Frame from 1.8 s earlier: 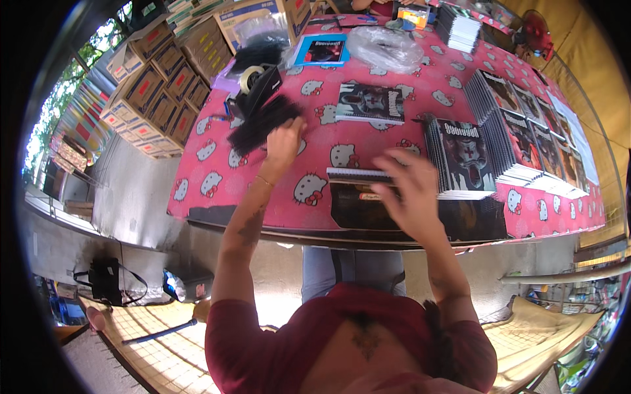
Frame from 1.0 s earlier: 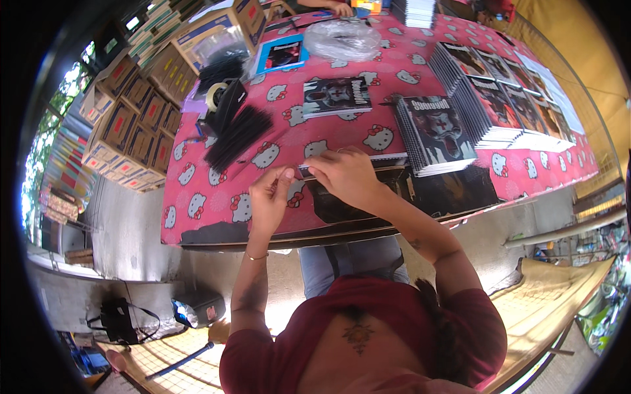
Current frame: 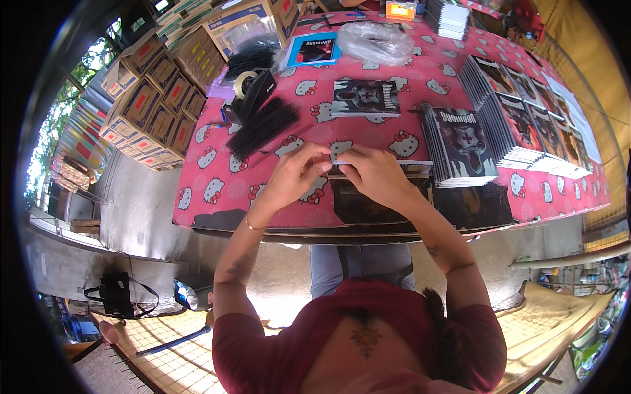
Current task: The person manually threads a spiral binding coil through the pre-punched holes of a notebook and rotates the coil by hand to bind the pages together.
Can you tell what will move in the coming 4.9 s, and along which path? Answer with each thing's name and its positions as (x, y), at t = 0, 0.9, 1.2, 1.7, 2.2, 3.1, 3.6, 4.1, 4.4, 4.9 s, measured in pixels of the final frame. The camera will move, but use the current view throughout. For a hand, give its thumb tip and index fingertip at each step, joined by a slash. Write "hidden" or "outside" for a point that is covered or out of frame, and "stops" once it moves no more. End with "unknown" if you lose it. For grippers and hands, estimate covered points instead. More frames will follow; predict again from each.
dark Warriors notebook: (381, 165) (378, 167) (379, 168) (380, 165) (379, 168) (377, 171) (375, 172) (360, 170) (356, 167) (350, 168)
black spiral coil: (301, 161) (298, 165) (300, 164) (305, 158) (303, 164) (330, 160) (359, 167) (351, 164) stops
left hand: (329, 164)/(325, 159) (327, 167)/(326, 158) (328, 168)/(326, 159) (346, 165)/(334, 138) (355, 192)/(334, 157) (376, 186)/(360, 148) (379, 200)/(370, 169) (383, 187)/(367, 144) (386, 185)/(371, 141) (396, 187)/(380, 143)
right hand: (343, 167)/(342, 161) (336, 164)/(335, 158) (342, 166)/(341, 158) (358, 163)/(359, 158) (355, 166)/(355, 160) (375, 168)/(371, 156) (405, 177)/(410, 144) (382, 173)/(382, 164) (382, 178)/(381, 168) (381, 177)/(376, 168)

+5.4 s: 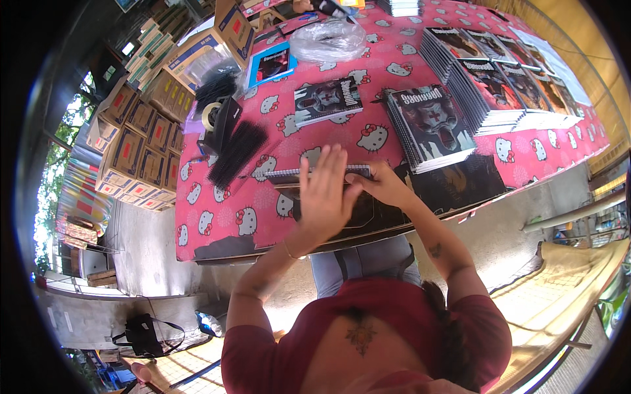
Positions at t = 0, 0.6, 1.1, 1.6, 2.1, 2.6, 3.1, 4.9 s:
dark Warriors notebook: (317, 175) (315, 178) (430, 100) (428, 121) stops
dark Warriors notebook: (328, 99) (328, 99) (328, 99) (328, 96) (334, 131) (329, 163) (347, 166) (342, 167)
black spiral coil: (317, 170) (315, 174) (400, 113) (398, 129) stops
black spiral coil: hidden hidden hidden hidden hidden hidden (253, 165) (263, 183)
left hand: (360, 189)/(344, 155) (346, 177)/(347, 169) (406, 128)/(422, 124) (353, 115)/(356, 104) (315, 108)/(324, 94) (311, 166)/(319, 153) (276, 153)/(270, 146) (290, 179)/(288, 170)
right hand: (350, 181)/(345, 172) (364, 167)/(364, 162) (455, 155)/(468, 132) (478, 154)/(497, 133) (377, 152)/(385, 130) (355, 185)/(359, 165) (368, 174)/(375, 148) (317, 176)/(316, 172)

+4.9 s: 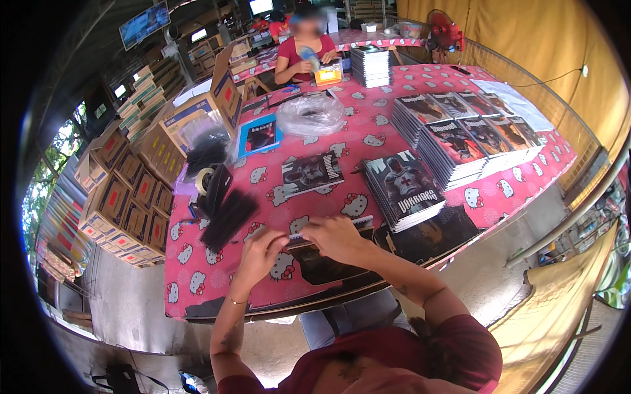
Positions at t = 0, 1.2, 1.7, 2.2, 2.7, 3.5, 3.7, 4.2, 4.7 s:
dark Warriors notebook: (331, 232) (332, 229) (332, 233) (323, 236) (333, 233) (321, 236) (317, 238) (312, 239) (311, 238)
black spiral coil: (262, 245) (273, 238) (289, 238) (295, 238) (320, 233) (314, 233) stops
left hand: (287, 242)/(285, 234) (310, 247)/(281, 223) (317, 252)/(289, 229) (327, 255)/(301, 229) (316, 240)/(311, 232) (327, 232)/(299, 203) (340, 256)/(318, 225) (352, 258)/(330, 226) (361, 259)/(340, 226)
right hand: (311, 239)/(311, 236) (306, 236)/(309, 232) (329, 238)/(322, 227) (328, 237)/(322, 227) (348, 236)/(343, 213) (335, 237)/(335, 230) (335, 238)/(335, 231) (338, 239)/(333, 232) (340, 241)/(332, 231)

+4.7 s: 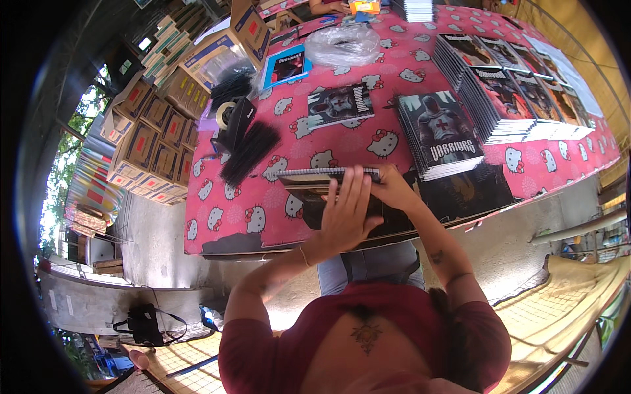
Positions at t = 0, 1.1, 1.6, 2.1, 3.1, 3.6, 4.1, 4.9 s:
dark Warriors notebook: (328, 175) (351, 151) (452, 118) (442, 129) stops
dark Warriors notebook: (340, 105) (340, 105) (340, 105) (344, 102) (330, 168) (332, 175) (332, 175) (339, 170)
black spiral coil: (328, 170) (332, 135) (434, 83) (413, 134) stops
black spiral coil: hidden hidden hidden hidden hidden hidden (252, 161) (261, 193)
left hand: (380, 205)/(361, 165) (332, 149)/(330, 135) (446, 92)/(449, 75) (349, 114)/(347, 107) (328, 166)/(333, 150) (263, 165)/(257, 155) (259, 151)/(255, 142) (282, 189)/(281, 181)
right hand: (360, 182)/(353, 170) (365, 185)/(381, 145) (469, 117)/(467, 94) (474, 121)/(483, 99) (370, 184)/(374, 165) (389, 178)/(407, 131) (422, 170)/(432, 144) (303, 177)/(302, 172)

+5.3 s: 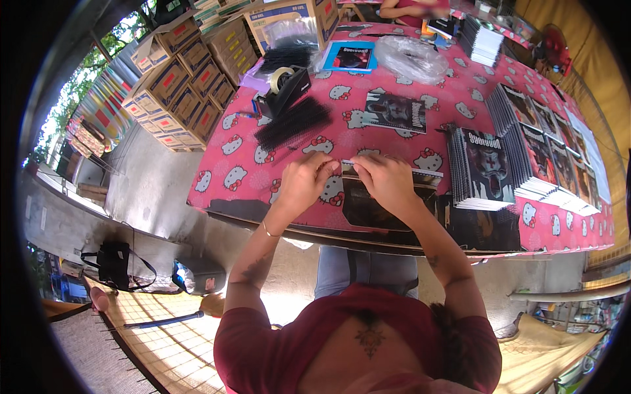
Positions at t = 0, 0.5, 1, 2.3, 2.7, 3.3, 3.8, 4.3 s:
dark Warriors notebook: (392, 170) (391, 169) (391, 171) (393, 170) (393, 175) (389, 175) (381, 174) (380, 175)
black spiral coil: (308, 162) (309, 159) (321, 154) (351, 157) (361, 163) (380, 167) stops
left hand: (334, 165)/(330, 160) (344, 168)/(343, 161) (360, 166)/(354, 147) (391, 197)/(376, 156) (395, 197)/(382, 154) (393, 210)/(390, 165) (400, 206)/(399, 161) (412, 203)/(414, 159)
right hand: (358, 167)/(358, 163) (361, 169)/(359, 161) (373, 166)/(373, 164) (400, 176)/(393, 162) (399, 178)/(396, 154) (407, 182)/(409, 174) (407, 185)/(404, 178) (407, 187)/(403, 178)

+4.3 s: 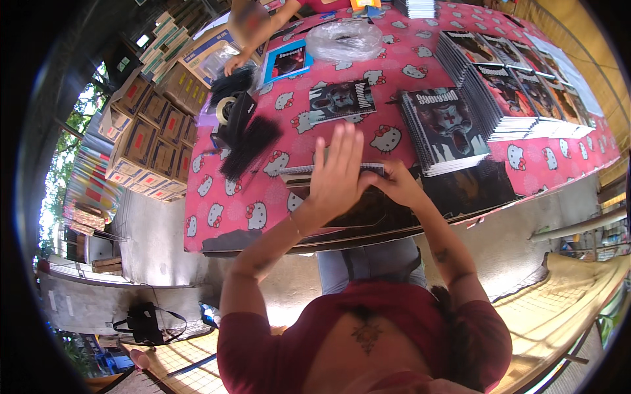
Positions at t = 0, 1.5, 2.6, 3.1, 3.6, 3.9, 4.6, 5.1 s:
dark Warriors notebook: (333, 172) (445, 122) stops
dark Warriors notebook: (342, 99) (342, 99) (353, 138) (339, 161) (357, 178) (362, 165) (358, 159) (359, 158)
black spiral coil: (333, 167) (414, 129) stops
black cardboard notebook holder: (342, 203) (342, 203) (342, 203) (342, 203) (349, 207) (356, 194) stops
left hand: (376, 189)/(361, 145) (421, 139)/(439, 138) (326, 114)/(336, 103) (309, 154)/(320, 137) (330, 182)/(335, 161) (286, 161)/(285, 150) (288, 177)/(286, 168) (294, 172)/(290, 162)
right hand: (366, 175)/(360, 167) (474, 160)/(485, 138) (387, 162)/(395, 137) (374, 177)/(377, 162) (374, 193)/(382, 168) (375, 175)/(382, 150) (309, 170)/(306, 163) (308, 169)/(308, 164)

